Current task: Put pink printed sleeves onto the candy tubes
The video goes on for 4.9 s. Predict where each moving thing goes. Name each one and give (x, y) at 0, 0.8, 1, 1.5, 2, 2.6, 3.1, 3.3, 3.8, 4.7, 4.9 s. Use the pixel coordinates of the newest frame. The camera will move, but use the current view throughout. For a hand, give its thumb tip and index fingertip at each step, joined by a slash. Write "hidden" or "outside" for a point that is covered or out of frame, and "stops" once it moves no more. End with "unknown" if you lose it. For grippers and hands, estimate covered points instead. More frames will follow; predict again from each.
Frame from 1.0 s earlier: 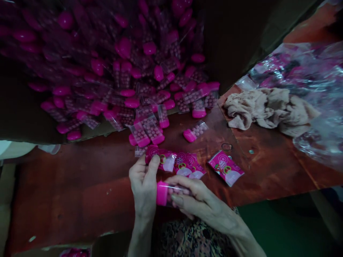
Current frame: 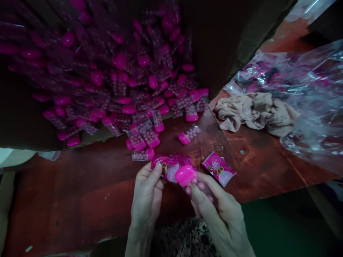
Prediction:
clear candy tube with pink cap: (191, 181) (188, 180) (188, 178) (192, 185) (200, 150) (202, 147) stops
pink printed sleeve: (165, 168) (164, 160) (164, 157) (168, 159) (170, 161) (205, 192) (209, 206) (203, 201) (171, 186) (158, 185) (169, 189)
left hand: (162, 161)/(164, 160) (171, 161)/(157, 150) (175, 159)/(164, 151) (177, 164)/(184, 177) (174, 163)/(181, 163) (202, 197)/(176, 173) (191, 194)/(187, 206) (192, 191)/(197, 184) (160, 182)/(160, 178) (149, 180)/(152, 181) (159, 185)/(160, 187)
right hand: (196, 187)/(186, 179) (186, 183)/(181, 180) (187, 179)/(186, 188) (191, 188)/(182, 176) (210, 152)/(212, 143) (222, 199)/(219, 205) (234, 217)/(229, 221) (223, 202)/(212, 200) (236, 186)/(228, 187) (206, 197)/(199, 182) (171, 211)/(164, 208)

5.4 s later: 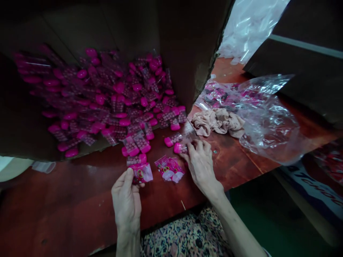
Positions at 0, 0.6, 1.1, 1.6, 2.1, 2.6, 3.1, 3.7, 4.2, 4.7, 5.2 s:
clear candy tube with pink cap: (182, 148) (172, 167) (175, 178) (178, 177) (178, 173) (178, 173) (184, 170) (180, 172) (177, 172) (173, 169) (173, 172)
pink printed sleeve: (140, 172) (144, 168) (150, 171) (152, 168) (155, 161) (155, 157) (160, 155) (159, 155) (159, 152) stops
left hand: (134, 168)/(134, 171) (137, 165)/(139, 167) (144, 165)/(144, 166) (157, 164)/(147, 162) (159, 160)/(162, 161) (160, 158)/(167, 167) (176, 166)/(170, 163) (167, 165)/(167, 168) (165, 165)/(164, 166) (166, 166)/(164, 162) (166, 165)/(168, 163)
right hand: (184, 148)/(186, 145) (168, 170)/(173, 164) (171, 184)/(172, 175) (173, 181)/(174, 170) (174, 178)/(176, 167) (173, 176)/(175, 165) (180, 175)/(181, 163) (175, 176)/(175, 165) (172, 174)/(172, 172) (171, 172)/(172, 178) (168, 173)/(170, 181)

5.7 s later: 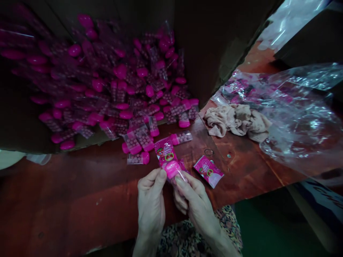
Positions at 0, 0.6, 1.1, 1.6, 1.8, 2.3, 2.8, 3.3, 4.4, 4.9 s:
clear candy tube with pink cap: (177, 176) (179, 181) (182, 174) (200, 172) (197, 169) (194, 160) (194, 160) (194, 160) (176, 174) (181, 172)
pink printed sleeve: (166, 153) (163, 158) (144, 143) (166, 152) stops
pink printed sleeve: hidden hidden hidden (173, 172) (172, 169) (181, 170) (183, 173) (174, 170) (152, 163) (160, 156)
left hand: (168, 170)/(171, 168) (172, 176)/(172, 171) (153, 148)/(163, 152) (169, 168)/(169, 161) (168, 167)/(166, 168) (187, 180)/(176, 168) (174, 169)/(174, 166) (176, 167)/(172, 167) (149, 153)/(148, 155) (164, 156)/(159, 156)
right hand: (176, 177)/(178, 190) (173, 182)/(176, 192) (182, 176)/(183, 186) (196, 179)/(195, 182) (192, 173)/(192, 173) (194, 173)/(191, 165) (194, 169)/(192, 183) (181, 174)/(180, 186) (176, 177)/(178, 163) (181, 174)/(183, 162)

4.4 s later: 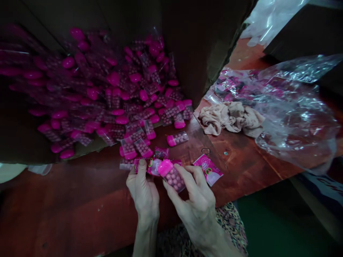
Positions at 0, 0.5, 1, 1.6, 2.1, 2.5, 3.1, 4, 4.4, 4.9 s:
clear candy tube with pink cap: (171, 176) (177, 173) (182, 169) (180, 170) (184, 172) (185, 171) (186, 172) (186, 185) (180, 188) (165, 187)
pink printed sleeve: (148, 166) (156, 158) (160, 157) (162, 154) (157, 166) (160, 160) (161, 164) (157, 169) (155, 166) (138, 172)
left hand: (144, 157)/(144, 159) (159, 159)/(156, 159) (167, 157)/(167, 157) (158, 154)/(174, 154) (174, 166)/(173, 152) (177, 162)/(178, 159) (181, 168)/(179, 162) (172, 182)/(184, 173) (171, 185)/(185, 178) (148, 185)/(161, 179)
right hand: (172, 179)/(173, 165) (177, 175)/(178, 163) (177, 174)/(180, 159) (177, 176)/(180, 164) (183, 176)/(183, 165) (184, 176)/(184, 162) (188, 179)/(188, 165) (185, 191)/(188, 176) (174, 192)/(169, 187) (166, 190)/(164, 196)

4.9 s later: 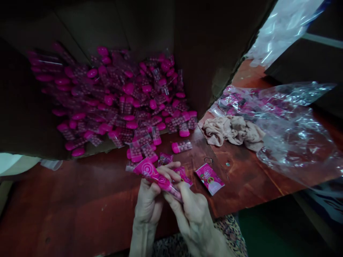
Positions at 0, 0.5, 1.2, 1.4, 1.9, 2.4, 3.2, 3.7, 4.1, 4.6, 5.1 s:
clear candy tube with pink cap: (170, 189) (173, 186) (169, 188) (167, 185) (159, 187) (152, 184) (159, 183) (163, 174) (168, 182) (167, 178) (165, 177)
pink printed sleeve: (150, 172) (154, 165) (149, 173) (148, 167) (148, 163) (148, 165) (160, 163) (149, 155) (154, 160) (153, 160) (149, 159)
left hand: (159, 184)/(169, 180) (164, 176)/(171, 174) (163, 179)/(168, 173) (157, 177)/(160, 178) (145, 175)/(159, 172) (143, 176)/(156, 189) (150, 172)/(155, 179) (152, 164)/(156, 166) (155, 164)/(163, 166) (154, 169)/(168, 165) unknown
right hand: (171, 192)/(169, 198) (170, 188)/(165, 187) (161, 190)/(161, 199) (161, 191)/(159, 193) (157, 193)/(154, 182) (159, 184)/(155, 171) (162, 180)/(161, 178) (161, 181)/(167, 164) (166, 192)/(164, 185) (164, 184)/(165, 196) (167, 180)/(163, 196)

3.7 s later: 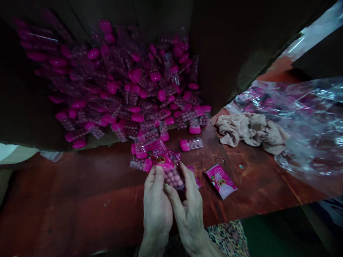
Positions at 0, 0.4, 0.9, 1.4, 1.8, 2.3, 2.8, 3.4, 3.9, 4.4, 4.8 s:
clear candy tube with pink cap: (171, 175) (179, 186) (178, 180) (177, 180) (171, 181) (167, 179) (178, 184) (180, 180) (171, 189) (172, 197) (173, 204)
pink printed sleeve: (158, 153) (165, 160) (162, 160) (159, 159) (156, 158) (153, 161) (160, 166) (164, 163) (166, 160) (164, 159) (173, 158)
left hand: (162, 164)/(164, 166) (166, 166)/(175, 168) (164, 171)/(179, 167) unknown
right hand: (169, 182)/(176, 164) (177, 197)/(174, 188) (175, 188)/(175, 201) (180, 185)/(175, 202) (169, 189)/(166, 196) (165, 188)/(163, 199) (165, 187)/(163, 186) (173, 184)/(168, 175) (165, 191)/(167, 202) unknown

